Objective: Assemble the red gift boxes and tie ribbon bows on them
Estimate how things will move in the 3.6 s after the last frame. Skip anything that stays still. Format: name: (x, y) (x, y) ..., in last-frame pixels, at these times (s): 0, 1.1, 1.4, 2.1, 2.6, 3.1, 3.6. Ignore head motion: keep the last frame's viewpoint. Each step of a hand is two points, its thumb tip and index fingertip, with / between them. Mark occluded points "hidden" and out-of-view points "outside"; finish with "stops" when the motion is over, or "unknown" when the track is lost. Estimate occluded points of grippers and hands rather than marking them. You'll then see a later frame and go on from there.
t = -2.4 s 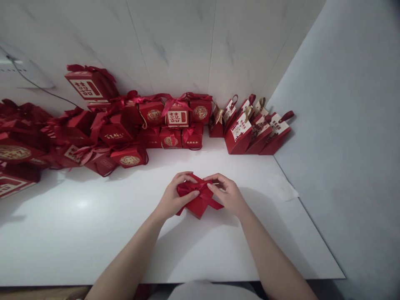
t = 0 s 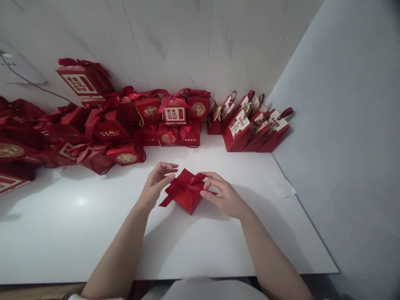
small red gift box with ribbon bow: (188, 192) (188, 192) (188, 192) (186, 194) (187, 194) (191, 198) (197, 195)
left hand: (175, 173)/(174, 175) (187, 188)/(185, 188) (187, 187)/(185, 188) (173, 187)/(174, 185) (168, 186)/(172, 181) (185, 183)/(175, 189) (187, 178)/(179, 188)
right hand: (202, 192)/(205, 196) (204, 193)/(210, 200) (204, 193)/(210, 201) (211, 177)/(206, 176) (207, 181)/(202, 168) (206, 178)/(207, 186) (210, 176)/(210, 181)

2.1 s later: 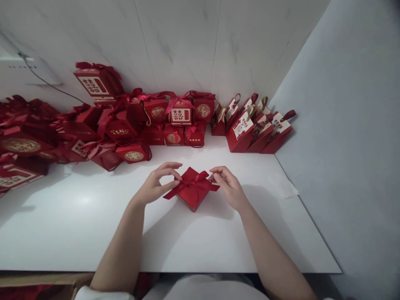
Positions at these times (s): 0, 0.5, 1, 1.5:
small red gift box with ribbon bow: (192, 189) (193, 190) (196, 194) (202, 191)
left hand: (179, 182)/(180, 181) (175, 181)/(178, 177) (191, 179)/(181, 185) (193, 174)/(184, 184)
right hand: (216, 174)/(211, 173) (212, 177)/(207, 166) (210, 175)/(212, 183) (215, 174)/(215, 178)

